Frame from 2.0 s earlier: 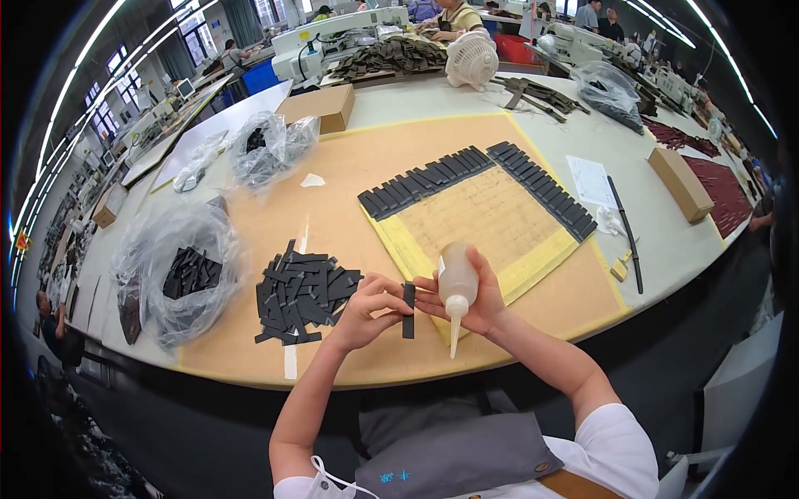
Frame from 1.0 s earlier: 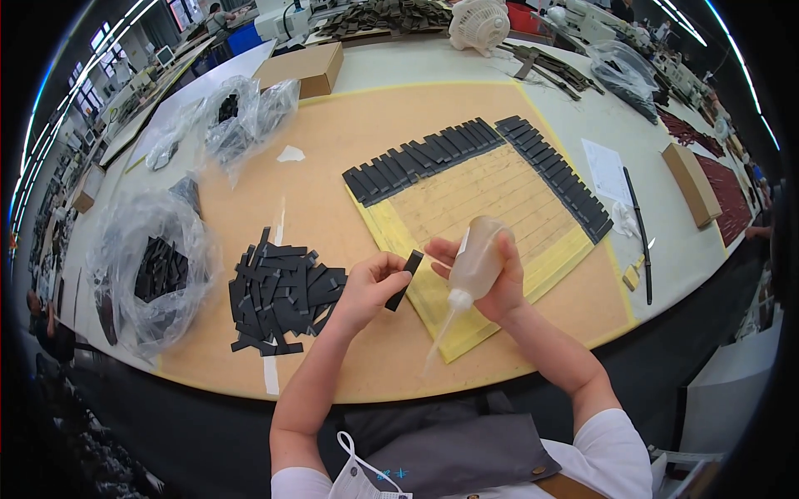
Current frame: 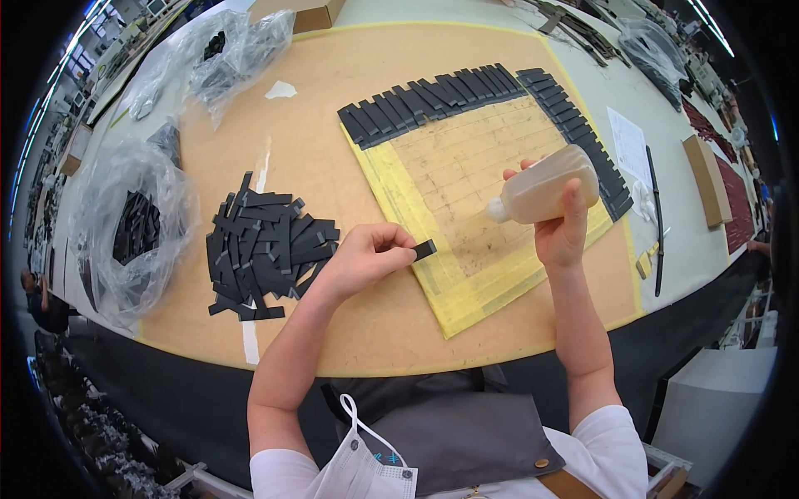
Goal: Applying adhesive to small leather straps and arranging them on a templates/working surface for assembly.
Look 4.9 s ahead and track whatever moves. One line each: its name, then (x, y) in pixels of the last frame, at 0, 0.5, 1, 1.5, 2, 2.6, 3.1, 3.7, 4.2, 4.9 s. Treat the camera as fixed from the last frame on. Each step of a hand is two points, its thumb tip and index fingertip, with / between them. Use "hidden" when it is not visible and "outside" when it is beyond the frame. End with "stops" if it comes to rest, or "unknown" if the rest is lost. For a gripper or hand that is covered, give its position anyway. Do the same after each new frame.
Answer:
translucent glue squeeze bottle: (544, 187) (534, 186) (534, 187) (532, 190) (531, 195) (530, 191) (548, 177) (549, 179) (537, 180) (532, 177)
small black leather strap: (411, 256) (411, 257) (413, 259) (413, 259) (414, 258) (411, 255) (377, 155) stops
left hand: (409, 254)/(411, 256) (409, 253)/(414, 254) (412, 257)/(417, 256) (411, 257)/(417, 256) (412, 257)/(416, 256) (408, 253)/(414, 250) (381, 152)/(378, 146) (370, 160)/(363, 152) (370, 214)/(359, 208) (364, 272)/(366, 259)
right hand: (581, 179)/(544, 155) (569, 172)/(536, 155) (565, 173)/(534, 156) (564, 174)/(534, 157) (561, 175)/(531, 159) (560, 170)/(528, 159) (586, 159)/(546, 154) (585, 161)/(543, 155) (573, 164)/(532, 156) (570, 163)/(528, 154)

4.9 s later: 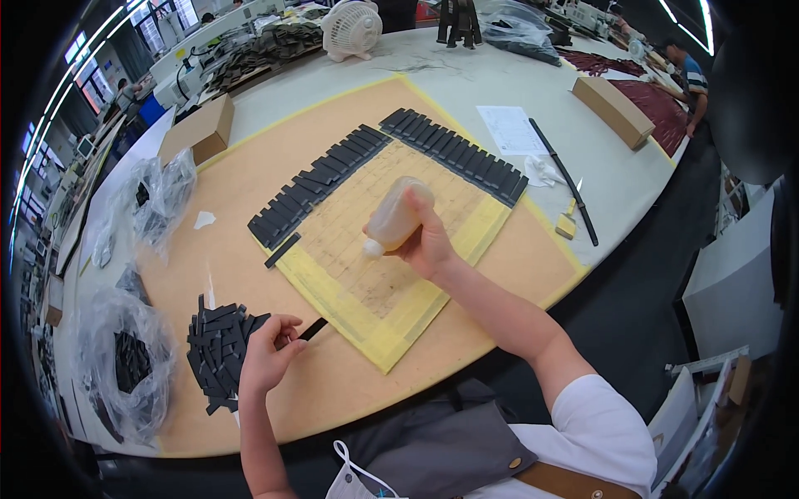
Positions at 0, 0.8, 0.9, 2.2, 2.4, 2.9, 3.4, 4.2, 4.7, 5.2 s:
translucent glue squeeze bottle: (397, 216) (521, 79) (517, 79) (394, 220) (401, 221) (409, 217) (404, 223) (396, 229) stops
small black leather strap: (310, 333) (326, 317) (322, 316) (327, 309) (324, 296) (338, 308) (334, 312) (336, 320) stops
left hand: (303, 344)/(301, 334) (324, 320)/(323, 315) (322, 320)/(321, 315) (320, 312)/(321, 307) (323, 310)/(318, 308) (334, 316)/(324, 309) (327, 314)/(332, 311) (328, 319)/(334, 316) stops
right hand: (417, 189)/(392, 197) (531, 67)/(516, 78) (536, 59)/(524, 72) (407, 197)/(392, 199) (412, 198)/(399, 196) (425, 192)/(403, 196) (419, 197)/(399, 200) (405, 205)/(396, 202) stops

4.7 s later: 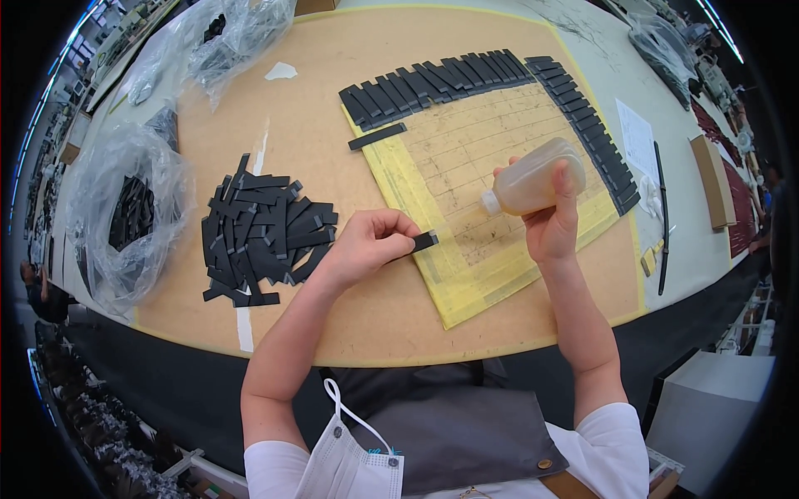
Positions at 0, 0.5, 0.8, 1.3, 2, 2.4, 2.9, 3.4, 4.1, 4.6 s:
translucent glue squeeze bottle: (534, 180) (539, 179) (538, 181) (533, 183) (553, 175) (549, 179) (546, 181) (549, 177) (547, 176) (565, 166)
small black leather strap: (413, 246) (413, 246) (414, 245) (412, 243) (432, 231) (431, 243) (430, 244) (429, 241) (389, 202) (392, 151)
left hand: (410, 242)/(416, 241) (410, 243)/(416, 241) (411, 242)/(417, 241) (408, 240)/(414, 237) (403, 240)/(409, 239) (405, 250)/(410, 248) (407, 251)/(411, 248) (405, 248)/(410, 246) (379, 206)/(382, 203) (385, 153)/(383, 147)
right hand: (569, 165)/(539, 149) (575, 163)/(542, 149) (571, 164)/(539, 150) (568, 165)/(533, 152) (596, 157)/(545, 150) (588, 166)/(552, 148) (582, 168)/(548, 149) (584, 162)/(550, 149) (585, 158)/(544, 147) (610, 153)/(562, 142)

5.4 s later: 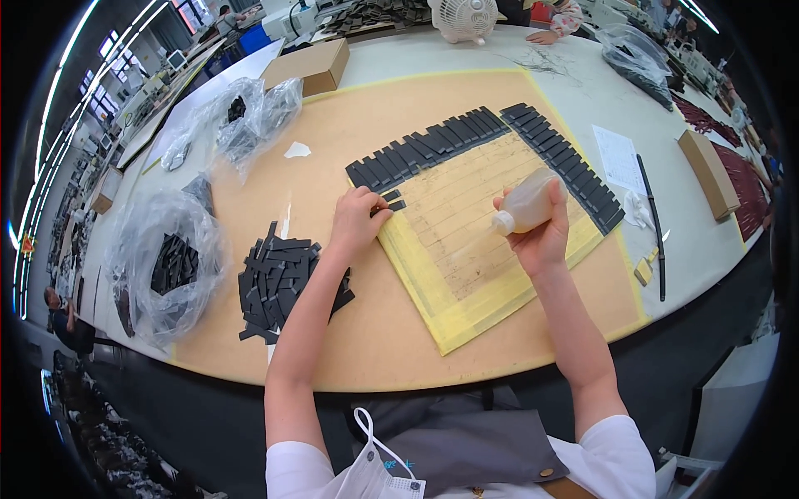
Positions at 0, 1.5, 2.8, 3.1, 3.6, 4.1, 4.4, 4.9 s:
translucent glue squeeze bottle: (529, 203) (511, 216) (501, 220) (500, 224) (505, 220) (501, 224) (510, 218) (507, 221)
small black leather strap: hidden (321, 292) (409, 289) stops
left hand: (386, 214)/(382, 210) (330, 297)/(322, 290) (405, 287)/(410, 288) (405, 286)/(410, 287) (405, 286)/(410, 286) (405, 287)/(411, 287) (403, 280)/(407, 278) (396, 290)/(402, 289)
right hand: (561, 182)/(527, 182) (537, 193)/(511, 191) (520, 202)/(505, 195) (516, 204)/(503, 198) (520, 202)/(507, 197) (516, 204)/(504, 198) (531, 192)/(507, 195) (527, 201)/(510, 195)

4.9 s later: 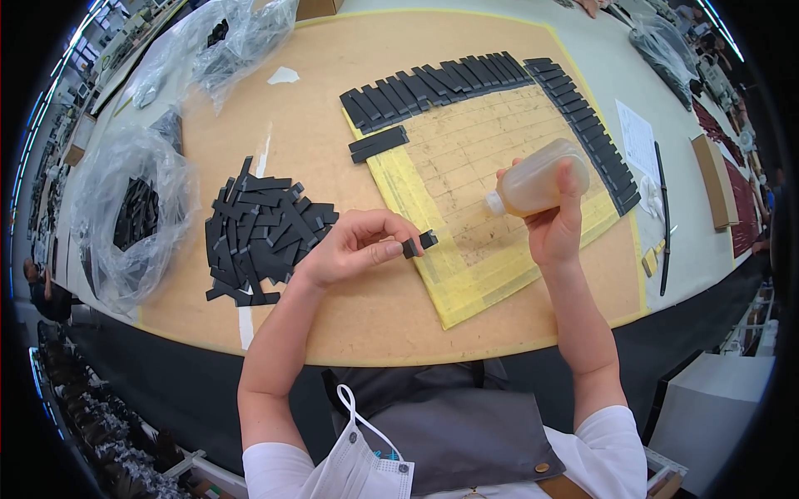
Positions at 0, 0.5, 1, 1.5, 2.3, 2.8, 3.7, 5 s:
small black leather strap: (419, 243) (419, 247) (415, 243) (395, 157) (387, 158) stops
small black leather strap: hidden hidden hidden hidden hidden (328, 251) (409, 249) (414, 228)
left hand: (401, 249)/(406, 247) (401, 251)/(404, 254) (396, 248)/(399, 249) (390, 157)/(385, 153) (320, 267)/(308, 256) (319, 258)/(316, 255) (411, 242)/(417, 243) (403, 233)/(410, 230)

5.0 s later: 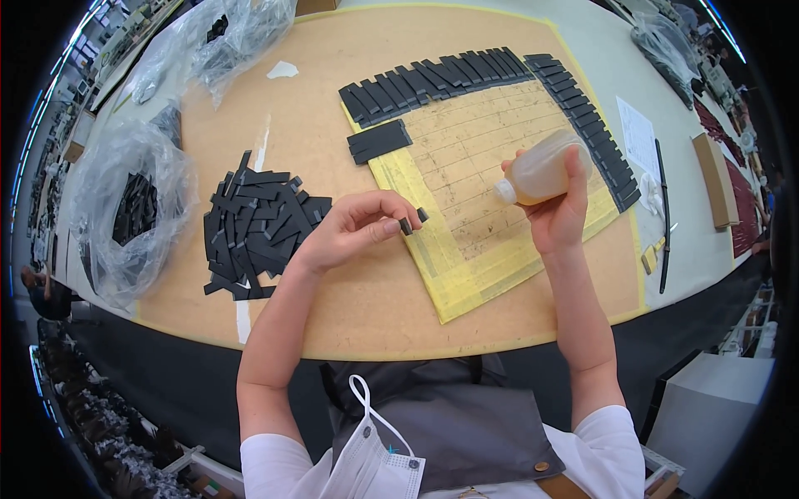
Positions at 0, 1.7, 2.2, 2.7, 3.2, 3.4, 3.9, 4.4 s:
small black leather strap: (413, 221) (404, 162) (395, 155) (388, 161) stops
small black leather strap: (323, 248) (323, 248) (323, 248) (323, 248) (350, 247) (364, 235) (421, 237) (423, 238)
left hand: (403, 226)/(409, 223) (398, 165)/(394, 159) (386, 155)/(379, 152) (312, 246)/(299, 239) (326, 263)/(331, 259) (354, 243)/(355, 237) (416, 236)/(418, 239) (416, 237)/(419, 239)

